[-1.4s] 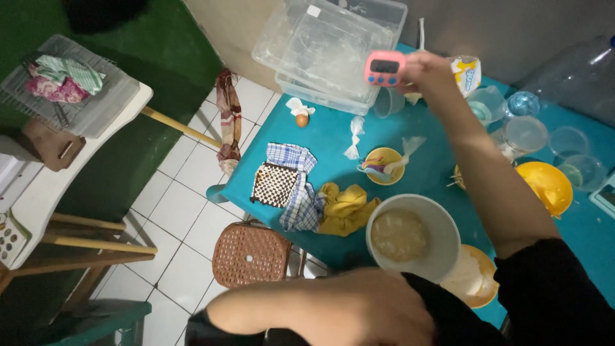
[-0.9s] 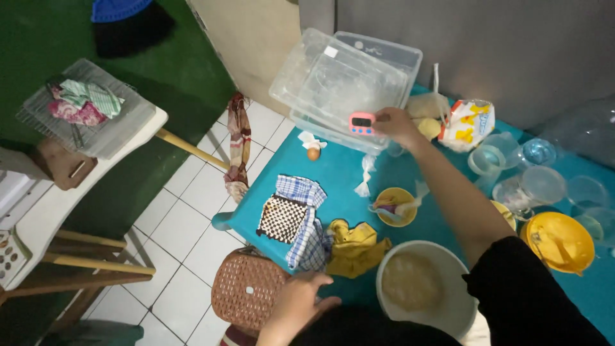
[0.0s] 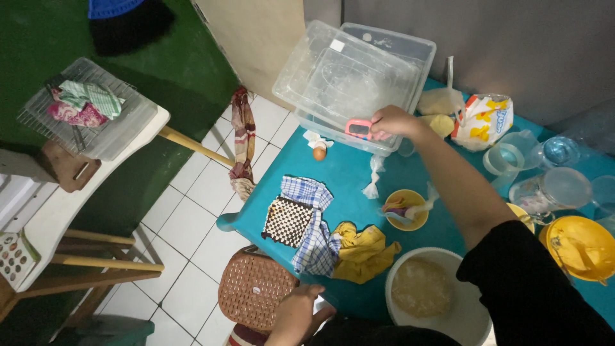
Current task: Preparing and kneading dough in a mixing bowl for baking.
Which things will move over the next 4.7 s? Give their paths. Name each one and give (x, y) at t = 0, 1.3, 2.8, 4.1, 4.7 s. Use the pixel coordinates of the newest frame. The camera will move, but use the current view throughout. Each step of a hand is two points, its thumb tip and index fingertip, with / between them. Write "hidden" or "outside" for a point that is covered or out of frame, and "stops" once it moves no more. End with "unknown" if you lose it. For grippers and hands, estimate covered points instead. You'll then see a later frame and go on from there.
pink digital kitchen timer: (359, 128) (377, 133) (433, 148) (435, 136) (427, 138)
left hand: (331, 311)/(321, 288) (330, 308)/(316, 287) (337, 319)/(329, 297) (325, 329)/(326, 300) (330, 330)/(326, 300)
right hand: (372, 130)/(371, 130) (391, 134)/(382, 128) (443, 150)/(439, 145) (447, 135)/(443, 127) (438, 135)/(435, 131)

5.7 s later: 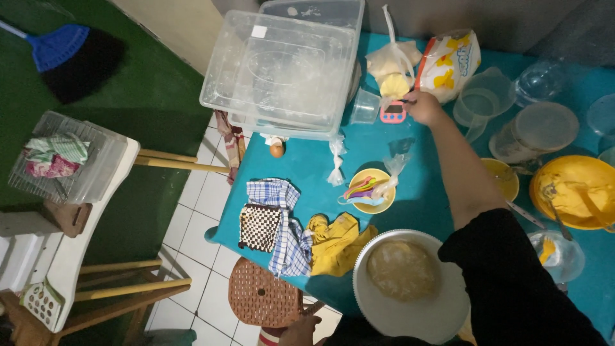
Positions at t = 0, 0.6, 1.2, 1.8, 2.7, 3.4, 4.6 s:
pink digital kitchen timer: (393, 112) (395, 117) (430, 118) (455, 126) (380, 140) (389, 132) (408, 110)
left hand: (325, 340)/(316, 319) (326, 338)/(318, 314) (328, 344)/(323, 312) (331, 344)/(323, 323) outside/(317, 323) outside/(316, 331) outside/(320, 327)
right hand: (404, 105)/(404, 98) (399, 123)/(405, 109) (438, 119)/(442, 113) (460, 130)/(468, 126) (388, 138)/(389, 137) (397, 132)/(397, 128) (412, 116)/(415, 104)

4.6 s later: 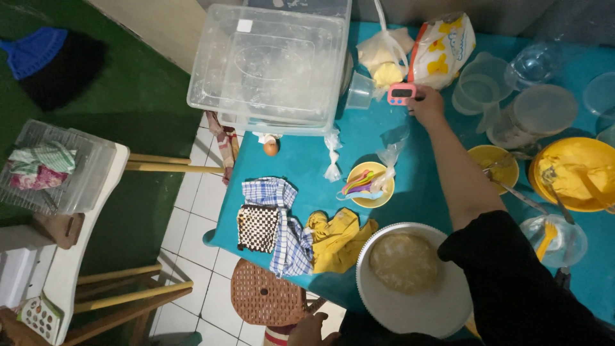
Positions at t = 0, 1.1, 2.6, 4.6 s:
left hand: (336, 337)/(324, 318) (359, 304)/(351, 281) (379, 318)/(368, 296) unknown
right hand: (406, 100)/(408, 88) (520, 325)/(521, 318) outside outside

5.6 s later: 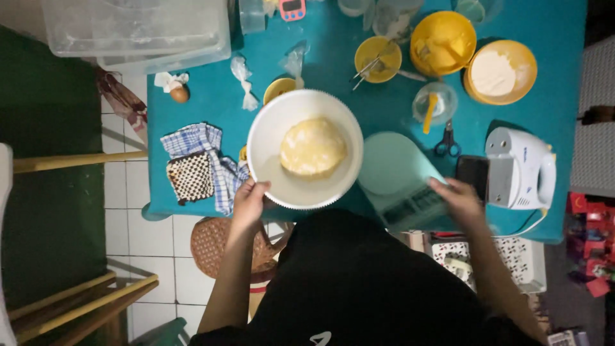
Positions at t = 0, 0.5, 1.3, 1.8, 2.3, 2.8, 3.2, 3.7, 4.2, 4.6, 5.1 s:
white mixing bowl with dough: (305, 149) (352, 152) (397, 163) (402, 157) stops
mint green kitchen scale: (402, 180) (291, 168) (319, 151) stops
small yellow bowl with metal beaters: (378, 60) (378, 60) (378, 60) (378, 60) (369, 52) (345, 58) (274, 90) (236, 115) (230, 119) (249, 107) (287, 92)
yellow bowl of margarine: (443, 42) (443, 42) (443, 42) (443, 42) (435, 34) (397, 47) (370, 56) stops
small knotted bag of beige powder: (296, 65) (296, 65) (296, 65) (296, 65) (296, 65) (296, 65) (296, 65) (304, 28) (314, 35) stops
set of colorful measuring spoons: (274, 96) (274, 96) (274, 96) (274, 96) (274, 96) (274, 96) (274, 96) (274, 96) (274, 98) (291, 66) (349, 54)
left hand: (267, 183)/(272, 178) (297, 176)/(304, 171) (354, 171)/(346, 171) (355, 58)/(342, 62) (355, 58)/(352, 63) (327, 67)/(327, 73) (249, 99)/(255, 105) (206, 123)/(215, 131) (200, 129)/(211, 136) (221, 116)/(228, 124) (266, 104)/(265, 109)
right hand: (431, 182)/(439, 185) (353, 191)/(358, 173) (481, 97)/(474, 94) (484, 18)/(487, 22) (470, 19)/(470, 26) (430, 30)/(432, 36) (315, 48)/(312, 46) (302, 14)/(301, 10) (267, 108)/(259, 91) (285, 76)/(287, 60) (328, 56)/(337, 35)

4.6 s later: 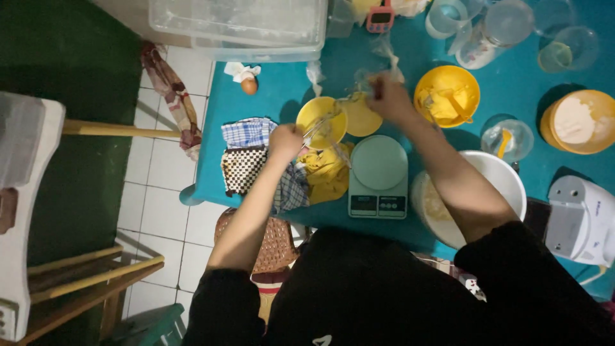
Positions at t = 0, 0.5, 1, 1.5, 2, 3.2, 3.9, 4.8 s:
small yellow bowl with metal beaters: (321, 122) (356, 114) (357, 117) (353, 119) (356, 120) (363, 114) stops
set of colorful measuring spoons: (365, 91) (429, 92) (381, 108) (358, 104) (364, 111) stops
left hand: (299, 127)/(301, 135) (337, 123)/(334, 126) (337, 119)/(335, 127) (337, 117)/(340, 121) (337, 120)/(340, 118) (306, 89)/(310, 92) (312, 168)/(313, 167) (310, 184)/(313, 184)
right hand: (368, 102)/(373, 88) (419, 94)/(432, 76) (375, 108)/(383, 97) (353, 110)/(368, 100) (400, 121)/(408, 115) (547, 210)/(537, 206) (609, 225)/(600, 216) outside

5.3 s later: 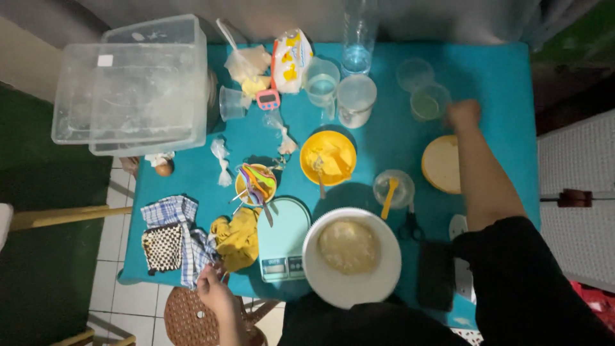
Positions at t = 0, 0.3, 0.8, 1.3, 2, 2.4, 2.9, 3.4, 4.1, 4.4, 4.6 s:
yellow bowl of flour: (446, 163) (446, 163) (446, 163) (446, 163) (446, 163) (446, 163) (446, 163) (446, 163) (446, 163) (449, 159) (415, 157)
clear plastic tub with oily residue: (430, 102) (423, 96) (417, 62) (413, 78) stops
pair of large clear plastic lids: (125, 97) (125, 97) (125, 97) (125, 97) (141, 86) (127, 100) (129, 135) (217, 153) (109, 180) (90, 192) (91, 194)
small clear container with yellow spoon: (393, 189) (393, 189) (393, 189) (393, 189) (393, 189) (393, 189) (393, 189) (402, 187) (464, 162) (451, 157) (417, 155)
left hand: (207, 267)/(210, 265) (209, 260)/(212, 257) (212, 260)/(215, 257) (192, 231)/(197, 228) (169, 128)/(178, 123) (165, 164)/(169, 156) (149, 257)/(155, 226) (209, 283)/(218, 245) (147, 298)/(147, 265) (126, 307)/(134, 274) (122, 308)/(134, 275)
right hand: (448, 100)/(451, 108) (446, 95)/(446, 100) (437, 69)/(437, 71) (452, 118)/(444, 120) (463, 270)/(449, 262) (446, 283)/(434, 274) (461, 231)/(454, 226) (422, 186)/(419, 190) (493, 166)/(500, 179) (471, 174)/(465, 173) (443, 170)/(437, 166)

